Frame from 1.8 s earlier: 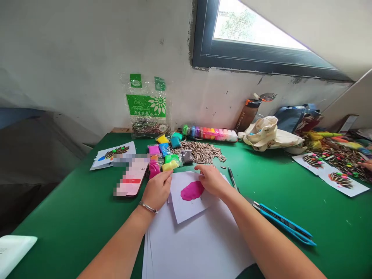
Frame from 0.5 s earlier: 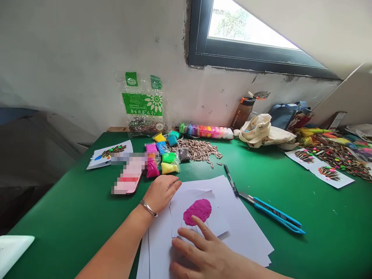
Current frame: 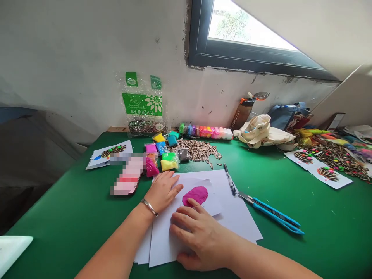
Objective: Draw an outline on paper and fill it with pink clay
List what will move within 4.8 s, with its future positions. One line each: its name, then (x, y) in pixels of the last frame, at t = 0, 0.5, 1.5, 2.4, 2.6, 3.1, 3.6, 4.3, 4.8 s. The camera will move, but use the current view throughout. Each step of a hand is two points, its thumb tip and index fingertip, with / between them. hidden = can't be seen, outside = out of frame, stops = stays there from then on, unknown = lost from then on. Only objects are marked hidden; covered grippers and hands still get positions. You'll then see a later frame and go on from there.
left hand: (181, 185)/(180, 178) (186, 192)/(183, 179) (186, 221)/(187, 182) (187, 215)/(187, 182) (187, 218)/(188, 184) (193, 212)/(197, 191) (197, 216)/(201, 189) stops
right hand: (180, 261)/(170, 233) (205, 184)/(199, 174) (203, 213)/(195, 179) (206, 190)/(203, 169) (214, 166)/(213, 162) (215, 168)/(211, 170) (213, 190)/(203, 184) (215, 191)/(203, 183) (212, 188)/(200, 182)

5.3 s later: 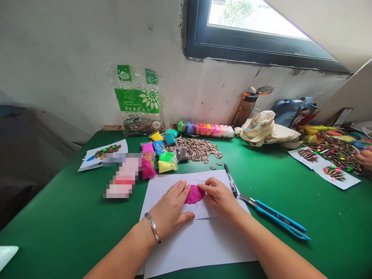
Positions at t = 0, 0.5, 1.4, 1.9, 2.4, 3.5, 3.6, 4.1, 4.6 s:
left hand: (191, 214)/(192, 187) (190, 214)/(191, 187) (190, 214)/(189, 187) (189, 210)/(191, 187) (189, 210)/(191, 187) (184, 201)/(191, 188) stops
right hand: (209, 192)/(197, 189) (205, 190)/(194, 192) (206, 191)/(192, 183) (207, 204)/(194, 204) (208, 207)/(193, 204) (201, 199)/(192, 190) (204, 205)/(191, 202) (202, 210)/(189, 206) (198, 211)/(186, 207)

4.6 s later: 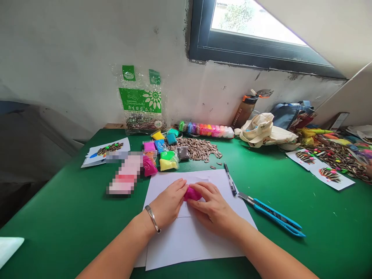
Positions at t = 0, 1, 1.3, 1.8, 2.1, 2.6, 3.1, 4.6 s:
left hand: (184, 197)/(192, 187) (178, 197)/(191, 186) (178, 197)/(192, 186) (176, 198)/(191, 185) (175, 186)/(185, 180) (165, 192)/(178, 187) (162, 196)/(178, 190) (167, 199)/(181, 186)
right hand: (198, 207)/(186, 203) (197, 209)/(189, 208) (198, 208)/(190, 206) (199, 209)/(192, 207) (202, 200)/(193, 186) (198, 201)/(191, 188) stops

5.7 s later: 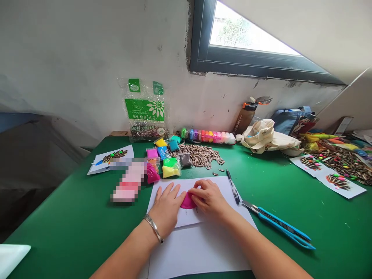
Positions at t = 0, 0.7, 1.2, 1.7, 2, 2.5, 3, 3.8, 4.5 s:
left hand: (171, 207)/(186, 193) (174, 208)/(190, 193) (175, 210)/(193, 195) (175, 212)/(194, 196) (177, 211)/(194, 197) (176, 212)/(195, 196) (173, 210)/(190, 196) (173, 210)/(188, 194) (174, 200)/(184, 195)
right hand: (194, 195)/(187, 195) (213, 196)/(196, 187) (212, 197)/(199, 196) (211, 200)/(198, 201) (212, 201)/(199, 200) (213, 200)/(198, 199) (209, 202)/(195, 198) (202, 197)/(191, 196) (219, 175)/(213, 176)

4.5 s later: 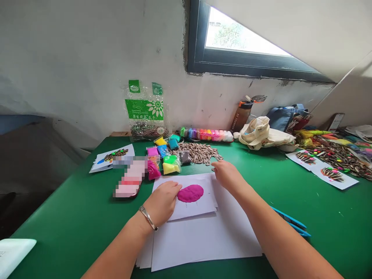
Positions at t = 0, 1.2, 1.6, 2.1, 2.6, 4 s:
striped sunflower seed: hidden (203, 192) (202, 192) (202, 196) (203, 184) hidden
left hand: (175, 193)/(184, 189) (196, 209)/(202, 190) (196, 209)/(202, 190) (197, 209)/(201, 189) (196, 208)/(199, 188) (197, 210)/(198, 188)
right hand: (217, 170)/(212, 172) (207, 188)/(203, 193) (206, 189)/(203, 193) (204, 193)/(201, 197) (209, 184)/(204, 186) (200, 181)/(201, 189)

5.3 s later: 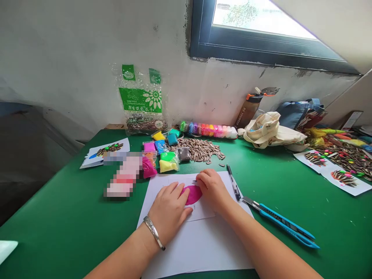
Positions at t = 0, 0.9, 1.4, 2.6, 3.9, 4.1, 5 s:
left hand: (189, 208)/(191, 193) (198, 218)/(200, 202) (198, 219)/(201, 200) (196, 214)/(202, 200) (195, 215)/(203, 203) stops
right hand: (201, 179)/(197, 183) (204, 180)/(200, 185) (197, 185)/(198, 189) (189, 183)/(191, 191) (186, 186)/(189, 193) (186, 186)/(189, 193) (197, 179)/(194, 187)

